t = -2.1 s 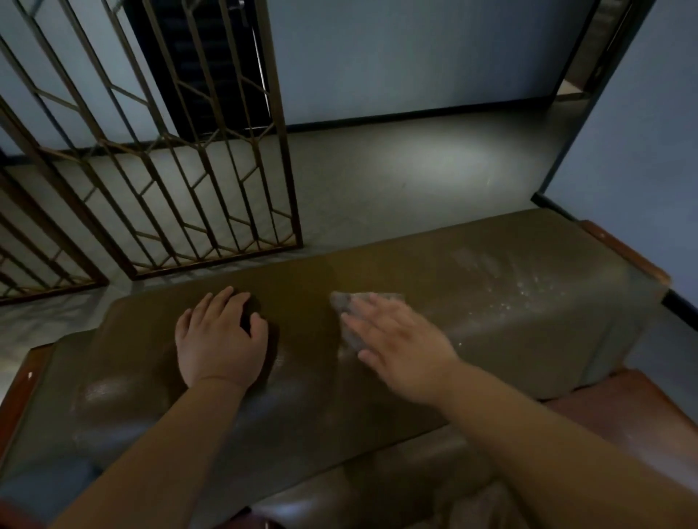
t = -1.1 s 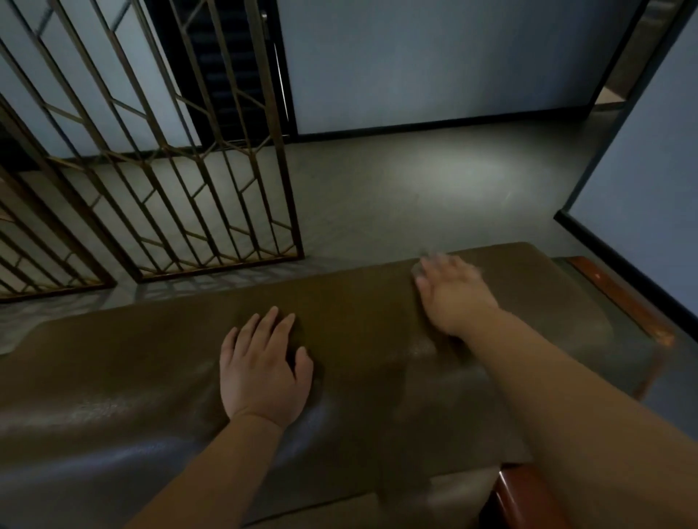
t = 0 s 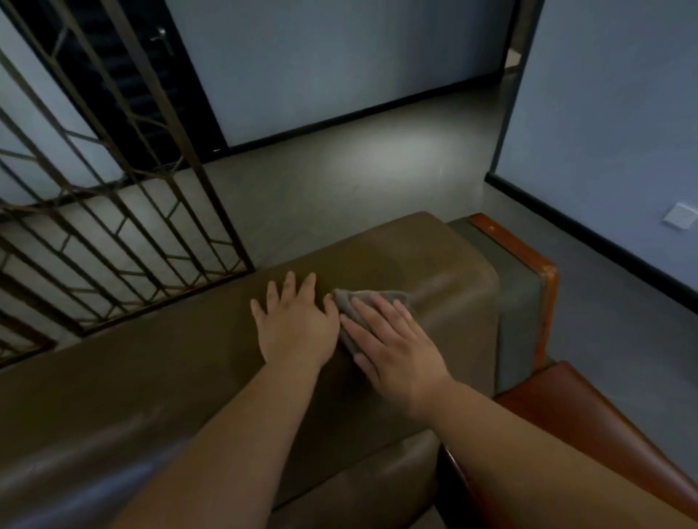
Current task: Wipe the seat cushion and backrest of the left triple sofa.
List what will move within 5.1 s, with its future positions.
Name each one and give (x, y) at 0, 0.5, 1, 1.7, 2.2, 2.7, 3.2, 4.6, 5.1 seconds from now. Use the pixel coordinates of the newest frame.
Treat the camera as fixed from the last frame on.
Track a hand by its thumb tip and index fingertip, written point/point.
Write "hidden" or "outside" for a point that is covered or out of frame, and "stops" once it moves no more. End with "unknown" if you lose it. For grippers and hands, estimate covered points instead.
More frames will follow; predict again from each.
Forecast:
small gray cleaning cloth: (356, 308) (374, 254) (382, 218) (419, 320) (418, 367) (447, 377) (487, 377) (456, 353) (390, 362)
left hand: (330, 292)/(313, 269) (327, 296)/(311, 275) (327, 294)/(308, 277) (374, 318)/(389, 284) (383, 336)/(389, 286) (387, 337)/(394, 284) (386, 334)/(392, 282) (387, 331)/(393, 282) (302, 361)/(308, 312)
right hand: (355, 350)/(340, 313) (378, 272)/(367, 246) (379, 227)/(375, 216) (376, 346)/(405, 314) (374, 377)/(416, 361) (418, 378)/(454, 372) (458, 376)/(483, 374) (431, 341)/(467, 344) (357, 368)/(399, 351)

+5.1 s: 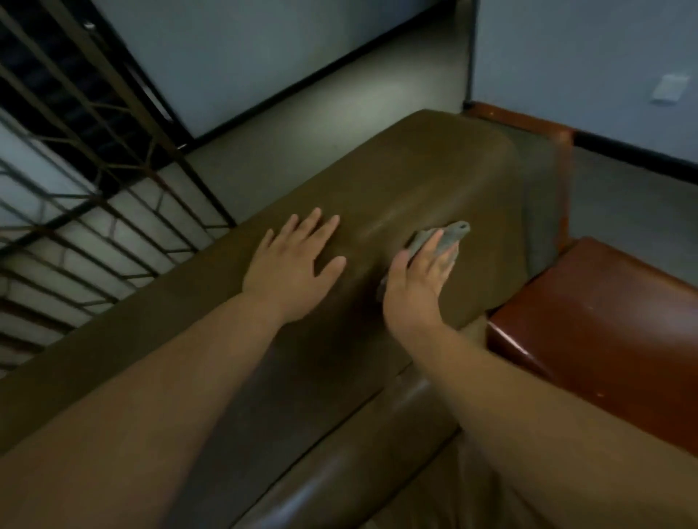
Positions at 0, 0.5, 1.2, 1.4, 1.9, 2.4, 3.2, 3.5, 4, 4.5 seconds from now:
small gray cleaning cloth: (431, 243) (384, 281) (432, 277) (350, 340) (381, 294) (419, 318) (316, 412) (340, 378) (151, 468) (175, 487)
left hand: (347, 255)/(340, 212) (344, 257)/(335, 215) (346, 261)/(338, 217) (343, 259)/(337, 216) (345, 259)/(339, 216) (347, 260)/(340, 216) (257, 393)/(286, 338) (256, 392)/(284, 338) (167, 417)/(201, 370) (90, 489)/(133, 435)
right hand: (400, 255)/(436, 234) (349, 318)/(378, 276) (399, 279)/(433, 263) (305, 374)/(349, 335) (353, 328)/(382, 290) (387, 324)/(413, 305) (272, 431)/(324, 396) (298, 389)/(350, 362) (88, 514)/(137, 453) (143, 520)/(178, 478)

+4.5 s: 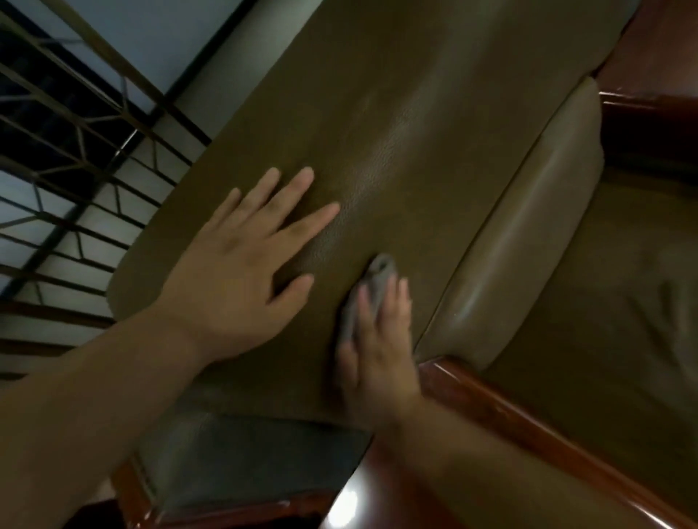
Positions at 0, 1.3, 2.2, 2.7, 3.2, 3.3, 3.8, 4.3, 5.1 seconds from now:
small gray cleaning cloth: (371, 289) (352, 367) (446, 304) (502, 215) (543, 150) (538, 161) (557, 177) (570, 182) (572, 123)
left hand: (309, 273)/(333, 200) (289, 300)/(294, 223) (412, 240)/(428, 173) (468, 233)/(481, 165) (498, 229)/(509, 173) (495, 229)/(502, 176) (515, 243)/(517, 193) (552, 223)/(542, 169) (547, 231)/(550, 182)
right hand: (352, 330)/(370, 280) (328, 398)/(357, 347) (421, 343)/(436, 303) (479, 237)/(490, 210) (549, 148)/(548, 127) (539, 170)/(536, 148) (561, 183)/(567, 154) (562, 194)/(574, 163) (560, 134)/(577, 98)

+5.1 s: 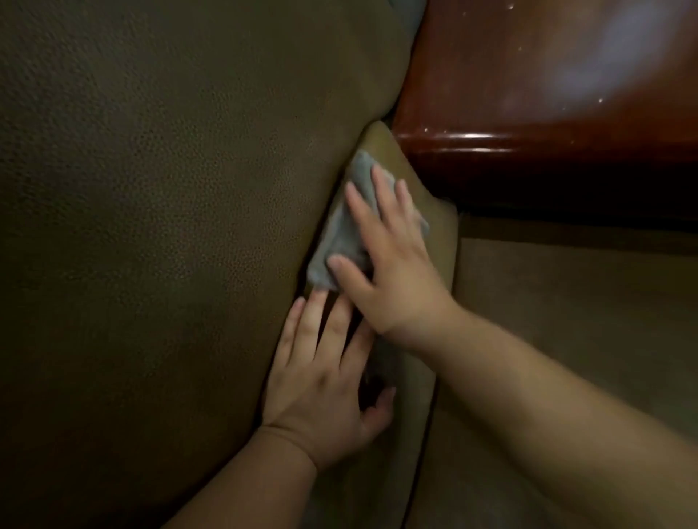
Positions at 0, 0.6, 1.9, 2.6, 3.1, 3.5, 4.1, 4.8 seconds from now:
small gray cleaning cloth: (351, 224) (426, 218) (416, 343) (384, 502) outside outside outside outside
left hand: (380, 388)/(364, 307) (381, 386)/(371, 300) (389, 372)/(375, 299) outside/(306, 450) outside/(304, 463) unknown
right hand: (333, 251)/(349, 180) (425, 221)/(438, 190) (397, 366)/(420, 315) outside/(387, 472) outside/(403, 490) unknown

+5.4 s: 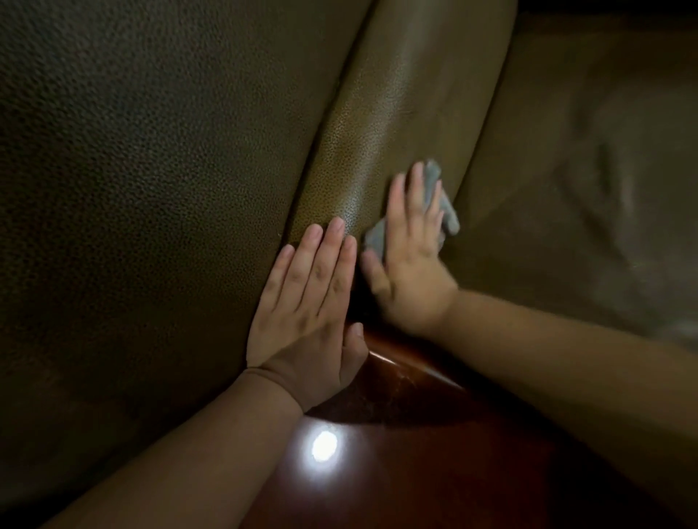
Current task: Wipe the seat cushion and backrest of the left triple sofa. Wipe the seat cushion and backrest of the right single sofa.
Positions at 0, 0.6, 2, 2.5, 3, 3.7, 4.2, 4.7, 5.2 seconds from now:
small gray cleaning cloth: (420, 213) (412, 195) hidden hidden hidden hidden hidden hidden hidden
right hand: (358, 246)/(394, 177) (415, 210)/(407, 173) unknown

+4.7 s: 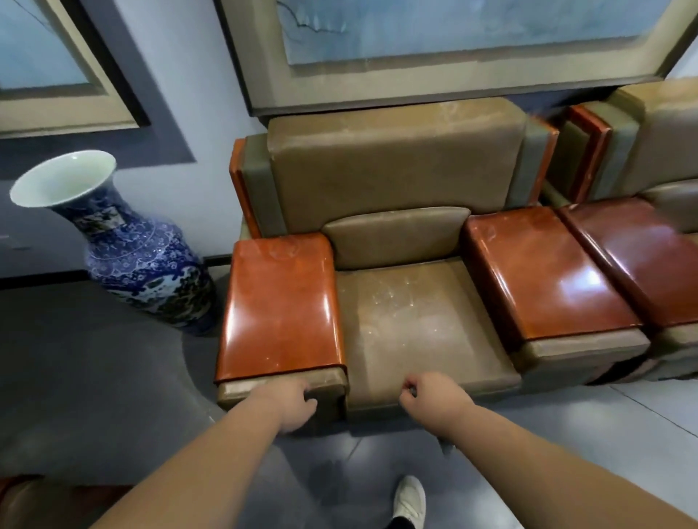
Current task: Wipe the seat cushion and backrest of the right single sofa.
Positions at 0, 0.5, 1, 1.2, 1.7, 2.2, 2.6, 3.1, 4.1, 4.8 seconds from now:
small gray cleaning cloth: (442, 436) (406, 337) (368, 286) (360, 289) (362, 296) (348, 285) (344, 294) (341, 282) (344, 286) (354, 310)
left hand: (317, 400)/(308, 399) (322, 321)/(315, 321) (319, 282)/(315, 278) (323, 284)/(316, 273) (330, 288)/(320, 271) stops
right hand: (406, 392)/(406, 399) (378, 312)/(380, 319) (361, 283)/(360, 286) (354, 287)/(355, 286) (349, 298)/(347, 289) (351, 290)/(348, 279) (344, 297)/(343, 287) (344, 291)/(341, 279) (342, 294)/(343, 278) (348, 329)/(342, 310)

